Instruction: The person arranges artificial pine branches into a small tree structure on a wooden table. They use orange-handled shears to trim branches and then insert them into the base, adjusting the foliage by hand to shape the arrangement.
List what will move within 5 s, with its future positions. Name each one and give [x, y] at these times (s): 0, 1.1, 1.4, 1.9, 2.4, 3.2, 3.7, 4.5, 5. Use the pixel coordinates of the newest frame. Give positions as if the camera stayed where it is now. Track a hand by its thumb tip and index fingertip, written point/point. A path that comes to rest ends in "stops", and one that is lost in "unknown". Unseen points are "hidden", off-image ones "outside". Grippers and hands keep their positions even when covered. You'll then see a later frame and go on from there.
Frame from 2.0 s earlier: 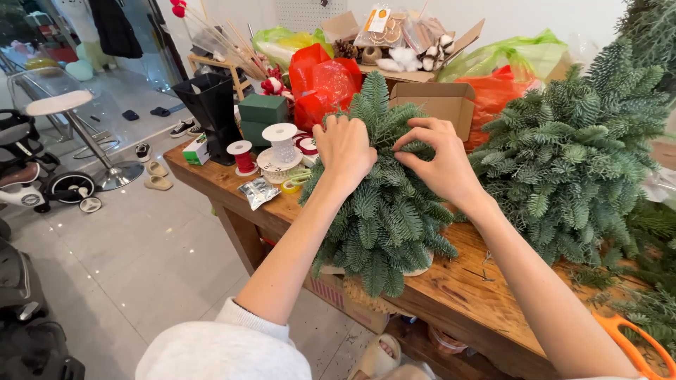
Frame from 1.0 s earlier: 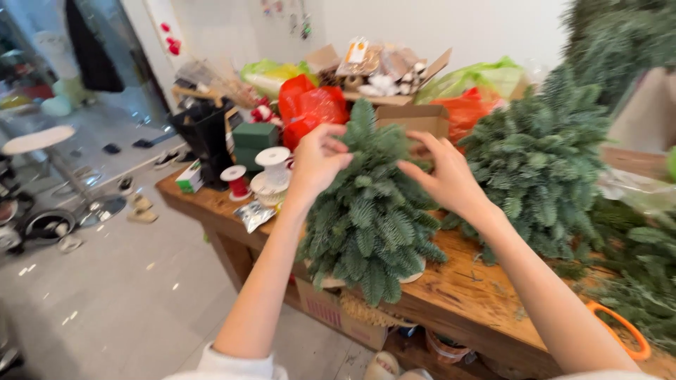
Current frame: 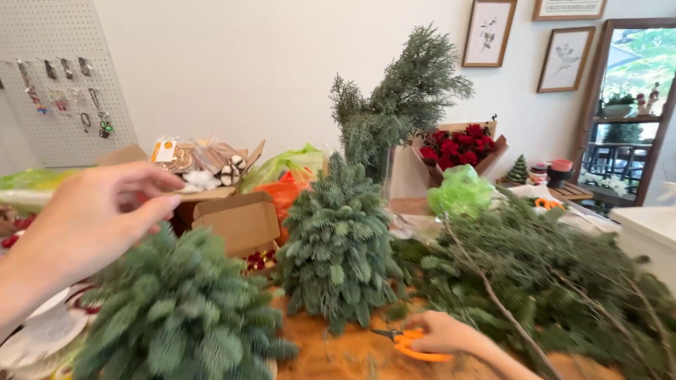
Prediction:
orange-handled shears: [412, 342] [393, 55] [377, 79] [369, 84] [372, 65] [415, 178] [441, 326] outside [436, 365]
wispy gray-green cypress sprig: hidden hidden hidden [338, 134] [330, 108] [383, 253] [387, 343] [379, 346] [374, 342]
left hand: [174, 202]/[185, 199] [330, 122]/[334, 119] [326, 125]/[331, 123] [333, 129]/[336, 128] [331, 96]/[328, 102] [362, 236]/[371, 242] [383, 324]/[376, 314] [367, 332]/[370, 334] [364, 327]/[366, 330]
right hand: [414, 346]/[404, 330] [383, 89]/[379, 101] [368, 109]/[365, 126] [364, 109]/[354, 127] [358, 111]/[362, 127] [396, 227]/[402, 212] [411, 311]/[417, 290] [415, 354]/[418, 376] [403, 351]/[420, 364]

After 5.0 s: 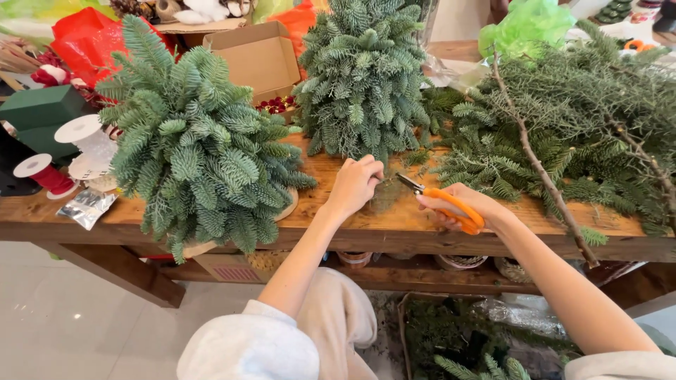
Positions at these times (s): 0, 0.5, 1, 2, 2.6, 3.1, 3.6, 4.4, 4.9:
orange-handled shears: [446, 207] [456, 180] [448, 192] stops
wispy gray-green cypress sprig: [387, 192] [360, 199] [360, 199] [421, 154] [429, 138] [449, 212] [571, 295] [442, 281] [343, 265]
bushy gray-green cypress sprig: hidden [351, 167] [362, 166] hidden [393, 171] stops
left hand: [378, 179]/[380, 182] [342, 145]/[336, 143] [342, 148]/[336, 148] [419, 134]/[423, 135] [436, 124]/[438, 125] [441, 159]/[456, 166] [503, 210]/[510, 203] [441, 234]/[432, 234] [337, 241]/[335, 229]
right hand: [416, 201]/[432, 215] [438, 187]/[452, 160] [383, 205]/[371, 190] [445, 154]/[444, 147] [442, 129]/[451, 116] [479, 184]/[485, 171] [563, 254]/[561, 232] [459, 243]/[450, 246] [344, 228]/[347, 220]

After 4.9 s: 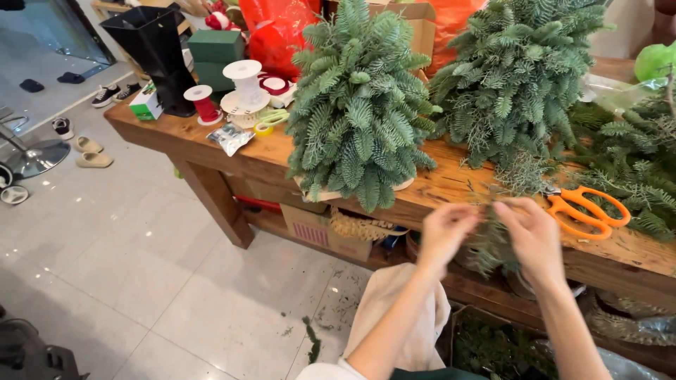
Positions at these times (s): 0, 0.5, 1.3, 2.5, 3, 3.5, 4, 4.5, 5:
wispy gray-green cypress sprig: [491, 241] [382, 209] [365, 183] hidden hidden hidden hidden hidden hidden
left hand: [477, 220]/[475, 208] [361, 183]/[348, 157] [355, 174]/[354, 148] [319, 72]/[327, 82] [318, 72]/[321, 71] [271, 87]/[271, 82] [397, 175]/[377, 166] [359, 179]/[359, 175] [410, 187]/[408, 172]
right hand: [495, 208]/[494, 202] [378, 187]/[374, 184] [367, 152]/[368, 162] [376, 155]/[378, 152] [377, 158]/[380, 154] [390, 181]/[391, 170] [459, 217]/[453, 212] [493, 232]/[483, 229] [559, 212]/[552, 205]

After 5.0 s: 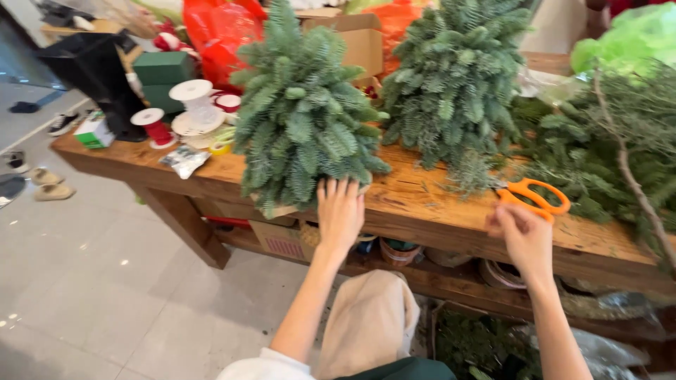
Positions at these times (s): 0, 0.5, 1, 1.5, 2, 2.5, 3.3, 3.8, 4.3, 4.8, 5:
bushy gray-green cypress sprig: [471, 172] [462, 175] [435, 210] [457, 209] [433, 208] [399, 228] [327, 238] [315, 234] [327, 222] [318, 207] [315, 207]
left hand: [361, 199]/[357, 184] [373, 217]/[378, 212] [433, 186]/[429, 180] [301, 218]/[285, 228] [280, 204]/[254, 205] [258, 186]/[255, 174] [311, 222]/[303, 211] [307, 223]/[302, 207] [314, 207]/[307, 198] [300, 189]/[297, 179] [301, 202]/[296, 195]
right hand: [495, 212]/[489, 205] [464, 163]/[479, 159] [430, 228]/[435, 190] [452, 183]/[443, 177] [433, 178]/[427, 177] [391, 201]/[386, 194] [343, 196]/[334, 195] [332, 167]/[333, 169] [333, 162]/[332, 163] [332, 165]/[332, 160] [345, 155]/[350, 150]

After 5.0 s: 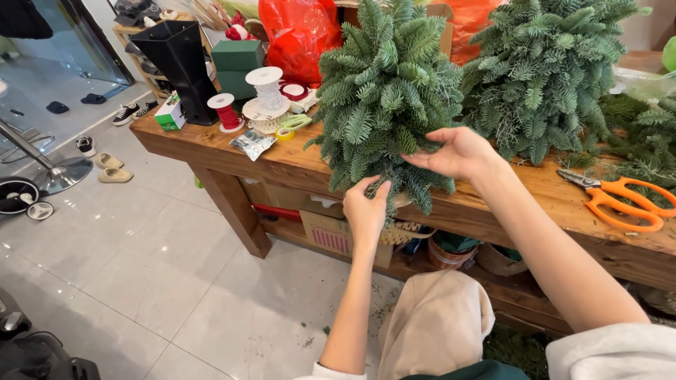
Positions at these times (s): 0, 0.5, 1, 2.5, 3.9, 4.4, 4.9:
bushy gray-green cypress sprig: [389, 192] [403, 179] [409, 178] [420, 166] [417, 169] [417, 174] [414, 168]
left hand: [387, 181]/[379, 175] [393, 152]/[385, 153] [399, 153]/[385, 156] [398, 165]/[403, 157] [397, 169]/[396, 174] [394, 165]/[386, 167] [395, 159]/[394, 169]
right hand: [428, 139]/[427, 136] [430, 133]/[424, 137] [427, 166]/[429, 151] [364, 13]/[374, 23] [366, 31]/[391, 39] [367, 34]/[387, 34] [368, 25]/[385, 22]

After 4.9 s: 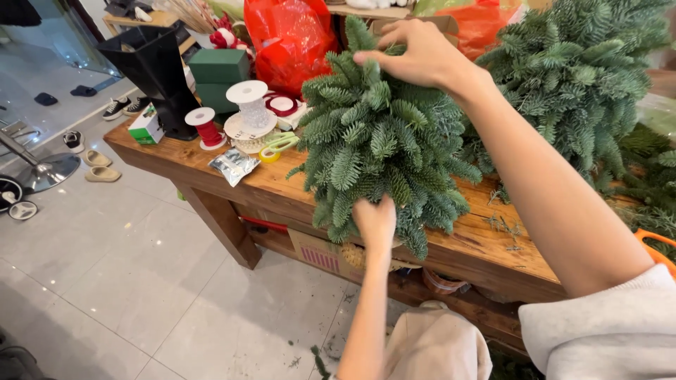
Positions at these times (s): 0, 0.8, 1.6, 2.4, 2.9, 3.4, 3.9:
orange-handled shears: [657, 249] [657, 249] [657, 249] [657, 249] [634, 262] outside outside
bushy gray-green cypress sprig: [407, 213] [397, 227] [397, 227] [397, 227] [397, 227] [397, 227] hidden
left hand: [386, 198]/[385, 211] [348, 212]/[348, 211] [394, 248]/[389, 222] [315, 245]/[332, 241] [505, 271]/[505, 285] [571, 223]/[570, 229] outside
right hand: [354, 58]/[377, 49] [425, 206]/[422, 202] [464, 218]/[462, 204] [675, 271]/[665, 253] [639, 275]/[662, 242] outside outside

